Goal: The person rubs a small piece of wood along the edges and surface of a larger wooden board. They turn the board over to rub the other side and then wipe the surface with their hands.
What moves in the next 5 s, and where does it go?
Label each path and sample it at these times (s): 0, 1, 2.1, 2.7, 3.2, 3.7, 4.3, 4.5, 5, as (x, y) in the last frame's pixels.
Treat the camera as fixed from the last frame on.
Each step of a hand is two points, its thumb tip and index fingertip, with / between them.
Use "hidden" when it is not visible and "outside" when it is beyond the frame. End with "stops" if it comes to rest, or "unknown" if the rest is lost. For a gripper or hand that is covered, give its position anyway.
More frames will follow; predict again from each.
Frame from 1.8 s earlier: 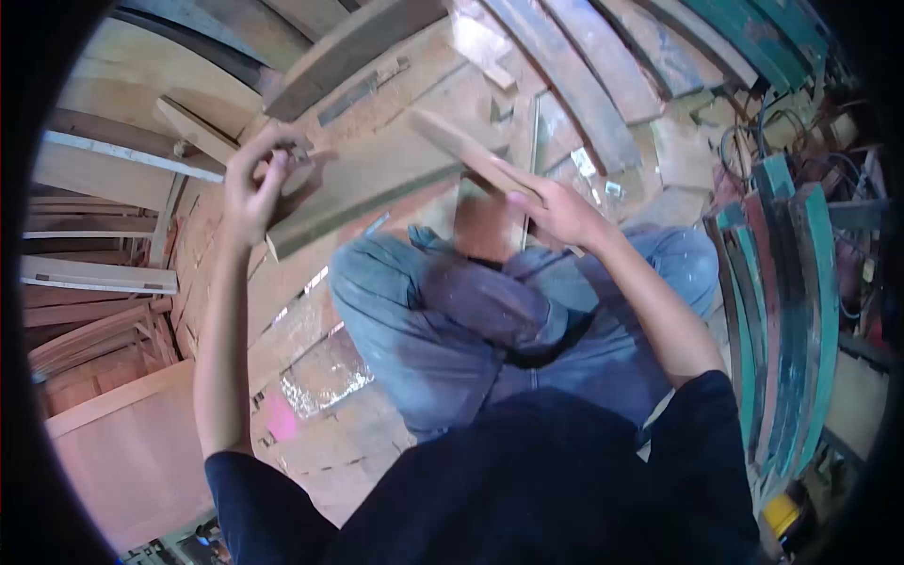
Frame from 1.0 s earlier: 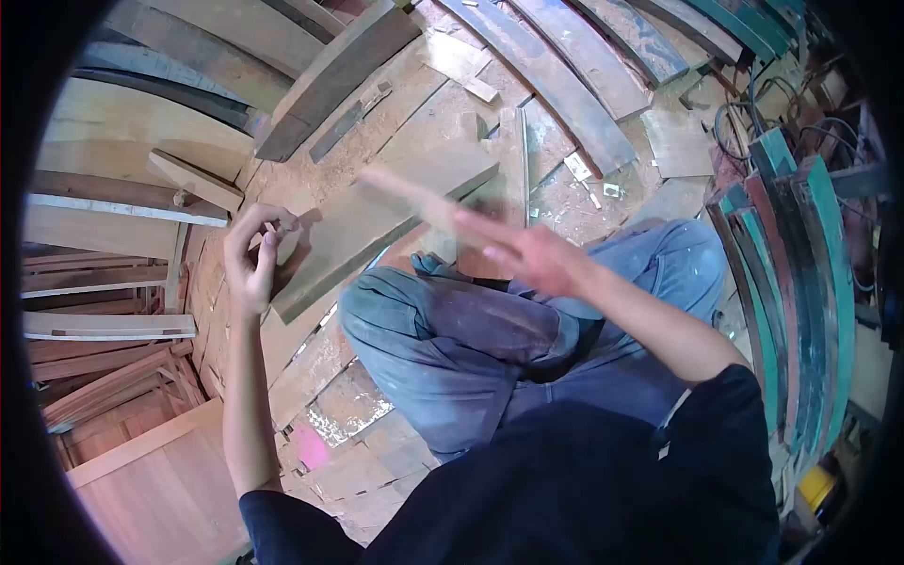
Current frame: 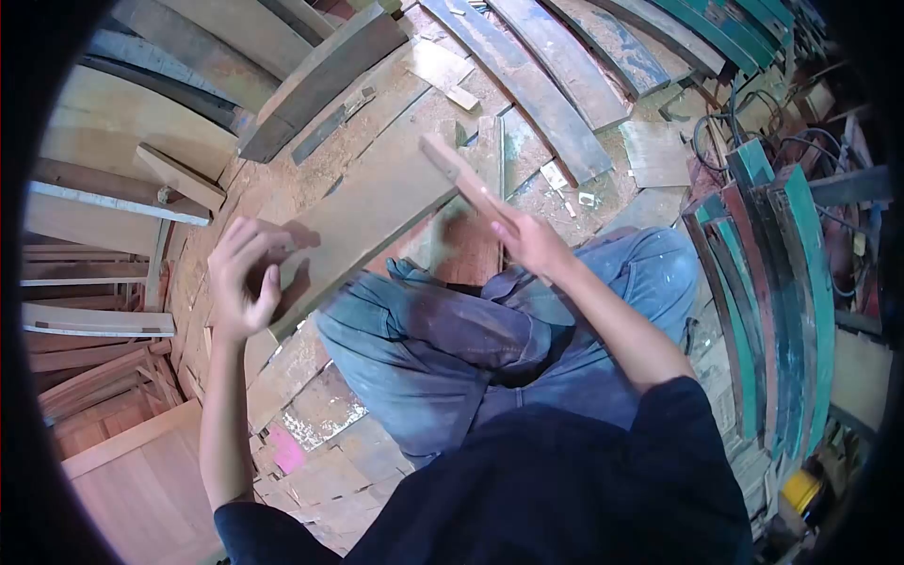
wide wooden board: (367, 223) (409, 207) (371, 205) (372, 203) (363, 230) (351, 230) (350, 231) (343, 229) (336, 223)
narrow wooden sanding stick: (483, 202) (479, 212) (420, 233) (496, 197) (471, 201) (477, 206) (468, 200) (481, 203) (511, 202)
left hand: (281, 275)/(282, 244) (361, 286)/(387, 212) (306, 274)/(247, 149) (290, 243)/(251, 117) (288, 285)/(255, 193) (292, 303)/(265, 224) (280, 286)/(263, 217) (277, 282)/(262, 217) (263, 241)/(263, 185)
right hand: (493, 229)/(486, 196) (493, 244)/(490, 205) (463, 275)/(441, 235) (503, 226)/(496, 191) (493, 231)/(479, 195) (506, 236)/(488, 198) (498, 223)/(481, 185) (510, 232)/(490, 194) (524, 226)/(509, 186)

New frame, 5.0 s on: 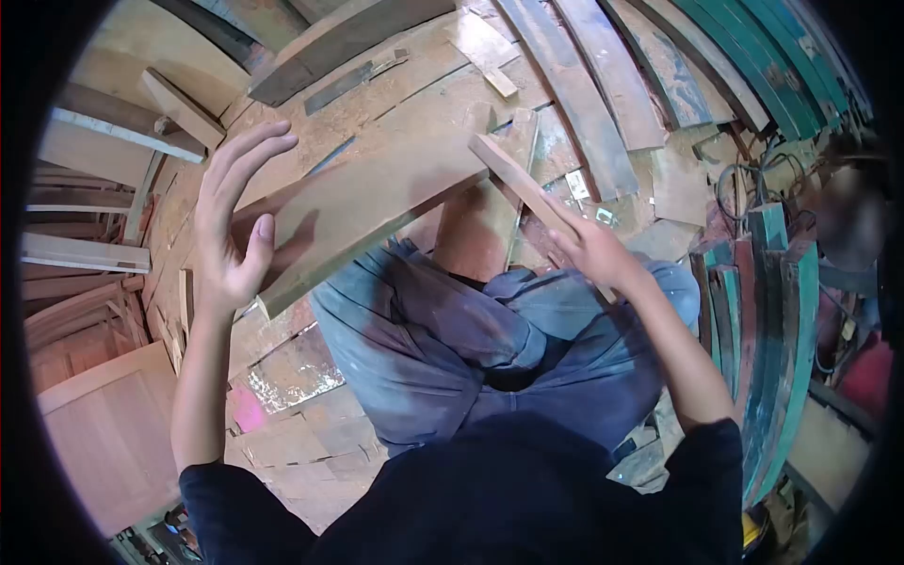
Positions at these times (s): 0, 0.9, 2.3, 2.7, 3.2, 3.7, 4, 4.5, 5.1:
wide wooden board: (370, 205) (331, 229) (313, 242) (317, 235) (333, 233) (357, 217) (372, 218) (340, 211) (357, 200)
narrow wooden sanding stick: (542, 209) (521, 213) (514, 212) (523, 134) (551, 177) (519, 165) (523, 165) (498, 163) (527, 190)
left hand: (277, 214)/(284, 140) (291, 269)/(290, 215) (283, 260)/(288, 221) (283, 253)/(286, 223) (287, 238)/(291, 211) (284, 236)/(301, 207) (287, 263)/(302, 235) (278, 233)/(289, 198) (281, 195)/(292, 170)
right hand: (550, 236)/(543, 191) (537, 245)/(523, 196) (529, 252)/(520, 201) (535, 138)/(527, 169) (576, 194)/(541, 195) (531, 187)/(517, 152) (538, 186)/(525, 153) (507, 179)/(496, 143) (531, 208)/(525, 172)

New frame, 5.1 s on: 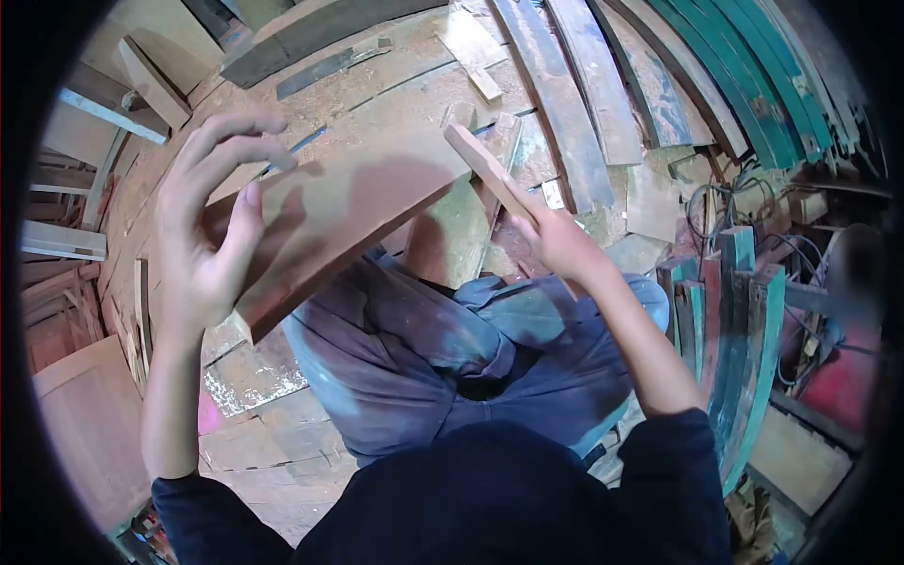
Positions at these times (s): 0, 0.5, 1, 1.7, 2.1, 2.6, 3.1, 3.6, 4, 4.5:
wide wooden board: (353, 209) (328, 209) (315, 214) (348, 197) (350, 163) (356, 172) (369, 171) (359, 186) (365, 180) (360, 190)
narrow wooden sanding stick: (511, 201) (517, 216) (453, 229) (509, 181) (509, 192) (518, 151) (531, 196) (532, 198) (533, 198) (526, 176)
left hand: (264, 198)/(276, 165) (248, 236)/(265, 196) (244, 225)/(264, 186) (243, 225)/(262, 183) (265, 108)/(289, 85) (263, 108)/(284, 95) (262, 125)/(278, 109) (252, 135)/(272, 117) (259, 114)/(284, 93) (251, 142)/(275, 119)
right hand: (514, 220)/(511, 181) (522, 235)/(513, 190) (482, 286)/(467, 224) (516, 212)/(516, 172) (506, 235)/(522, 188) (518, 215)/(526, 196) (528, 202)/(522, 229) (542, 197)/(519, 227) (540, 200)/(521, 227) (533, 201)/(527, 221)

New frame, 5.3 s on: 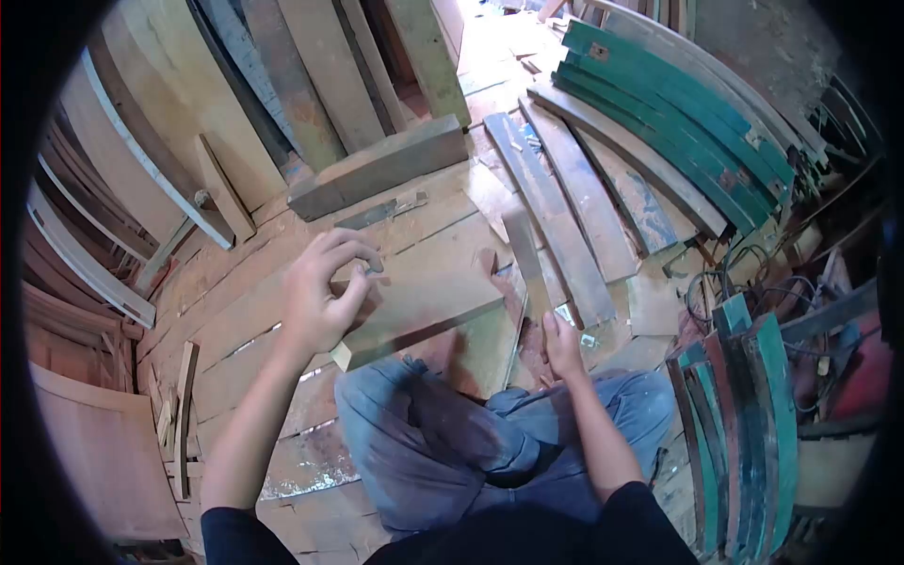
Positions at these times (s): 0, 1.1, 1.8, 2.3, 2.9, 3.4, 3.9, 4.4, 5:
wide wooden board: (418, 311) (402, 319) (423, 309) (429, 304) (427, 315) (428, 306) (420, 319) (426, 316) (440, 286)
narrow wooden sanding stick: (535, 285) (533, 305) (526, 311) (531, 315) (505, 317) (520, 308) (507, 301) (504, 317) (542, 319)
left hand: (359, 274)/(368, 268) (342, 309)/(355, 307) (352, 286)/(360, 293) (356, 282)/(362, 283) (349, 304)/(358, 311) (361, 290)/(370, 299) (352, 329)/(359, 330) (359, 329)/(355, 315) (374, 284)/(369, 279)
right hand: (546, 311)/(544, 313) (541, 329)/(536, 341) (542, 330)/(539, 341) (541, 325)/(535, 348) (526, 353)/(518, 309) (539, 342)/(526, 299) (524, 340)/(505, 294) (538, 350)/(516, 311) (569, 356)/(553, 309)

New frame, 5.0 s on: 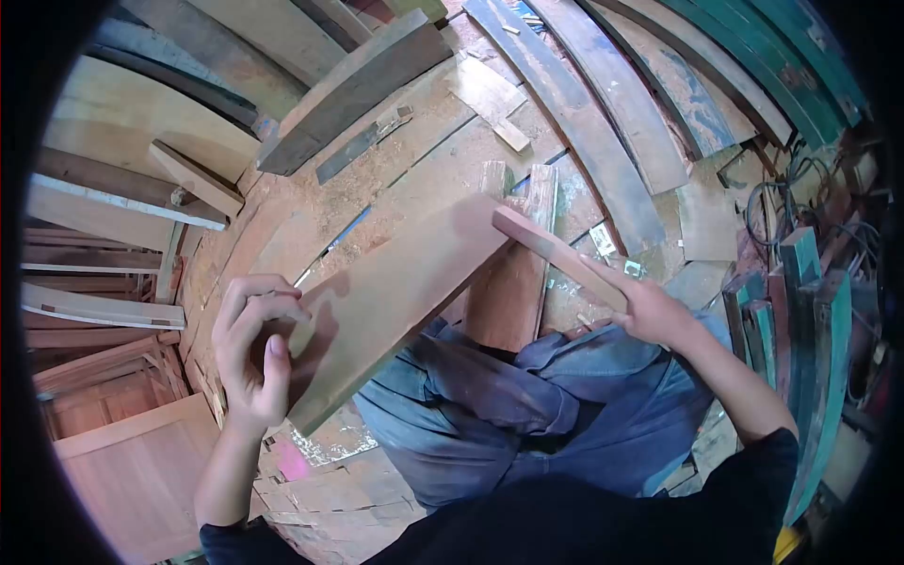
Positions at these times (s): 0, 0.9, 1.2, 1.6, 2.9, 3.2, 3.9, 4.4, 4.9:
wide wooden board: (395, 294) (404, 266) (398, 273) (399, 279) (382, 326) (396, 306) (424, 293) (407, 295) (376, 304)
narrow wooden sanding stick: (572, 266) (567, 255) (525, 222) (529, 222) (536, 241) (575, 282) (540, 236) (518, 223) (516, 224)
left hand: (288, 337)/(293, 314) (280, 308)/(285, 302) (280, 256)/(292, 254) (273, 221)/(289, 235) (264, 314)/(282, 309) (267, 310)/(280, 309) (256, 293)/(274, 307) (266, 314)/(282, 324) (272, 335)/(287, 336)
right hand: (610, 313)/(586, 254) (602, 301)/(578, 237) (553, 265)/(533, 207) (559, 264)/(532, 206) (554, 287)/(546, 228) (587, 318)/(577, 258) (552, 279)/(538, 222) (542, 263)/(525, 205) (537, 268)/(525, 214)

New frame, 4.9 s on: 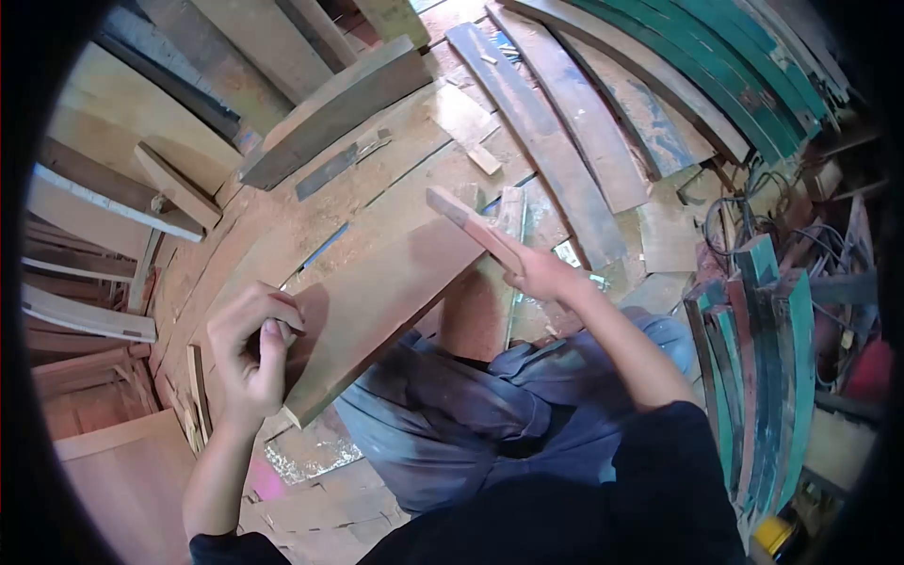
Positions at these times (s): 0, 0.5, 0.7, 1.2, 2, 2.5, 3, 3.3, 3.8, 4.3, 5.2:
wide wooden board: (374, 299) (382, 294) (382, 292) (398, 284) (409, 264) (414, 271) (410, 281) (410, 287) (378, 277) (405, 304) (390, 338)
narrow wooden sanding stick: (489, 240) (494, 243) (529, 282) (553, 293) (496, 239) (486, 281) (484, 277) (460, 294) (585, 208) (595, 225) (607, 231)
left hand: (279, 325)/(290, 329) (291, 351)/(296, 351) (289, 349)/(294, 358) (296, 324)/(298, 336) (309, 306)/(302, 327) (310, 296)/(304, 319) (299, 297)/(303, 308) (299, 291)/(299, 293) (161, 280)/(184, 245) (259, 379)/(254, 325) (238, 358)/(248, 356)
right hand: (508, 281)/(497, 231) (526, 284)/(501, 230) (560, 321)/(537, 261) (588, 336)/(563, 274) (534, 280)/(508, 234) (549, 326)/(511, 273) (550, 312)/(503, 259) (535, 339)/(485, 276) (599, 261)/(603, 220) (656, 273)/(664, 250) (493, 287)/(481, 231)

